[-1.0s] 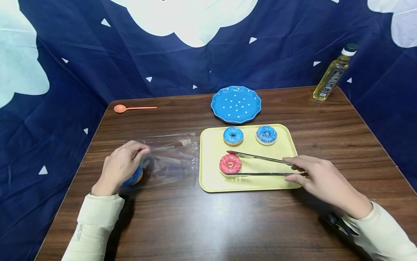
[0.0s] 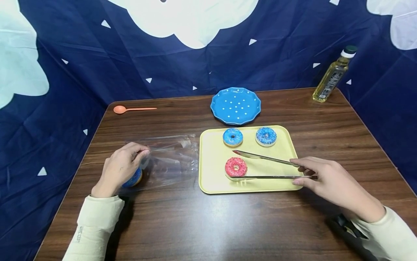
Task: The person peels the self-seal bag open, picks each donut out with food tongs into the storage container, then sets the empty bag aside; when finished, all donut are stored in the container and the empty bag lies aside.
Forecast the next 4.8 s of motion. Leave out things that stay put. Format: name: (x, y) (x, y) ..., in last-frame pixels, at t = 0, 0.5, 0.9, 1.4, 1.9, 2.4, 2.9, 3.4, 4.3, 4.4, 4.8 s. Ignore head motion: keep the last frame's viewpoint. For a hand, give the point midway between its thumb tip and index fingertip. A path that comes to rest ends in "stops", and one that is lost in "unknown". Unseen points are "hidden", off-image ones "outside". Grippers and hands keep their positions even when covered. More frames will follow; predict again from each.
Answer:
metal food tongs: (274, 169) (248, 158) (222, 149) (191, 155) (177, 158) (168, 158) (166, 159) (182, 155) (190, 153) (196, 151) (214, 149)
blue sprinkled donut: (133, 177) (133, 177) (133, 177) (133, 177) (133, 177) (133, 177) (131, 176) (145, 168) (159, 161) (163, 158) (182, 153)
right hand: (286, 172) (262, 161) (230, 152) (196, 153) (178, 157) (171, 156) (168, 158) (186, 153) (196, 151) (202, 150) (225, 148)

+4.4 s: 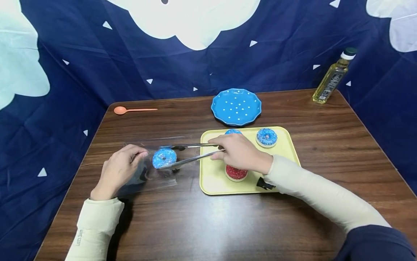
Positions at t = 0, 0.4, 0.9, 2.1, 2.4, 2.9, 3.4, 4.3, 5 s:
metal food tongs: (197, 152) (216, 150) (236, 151) (295, 161) (303, 164) (313, 169) (322, 168) (325, 154) (329, 147)
blue sprinkled donut: (164, 159) (183, 154) (202, 152) (255, 153) (262, 157) (270, 166) stops
left hand: (140, 154) (140, 155) (141, 154) (143, 155) (144, 156) (144, 156) (147, 157) (154, 158) (156, 160)
right hand: (203, 150) (226, 149) (248, 152) (310, 169) (319, 171) (329, 174) (339, 171) (342, 163) (342, 157)

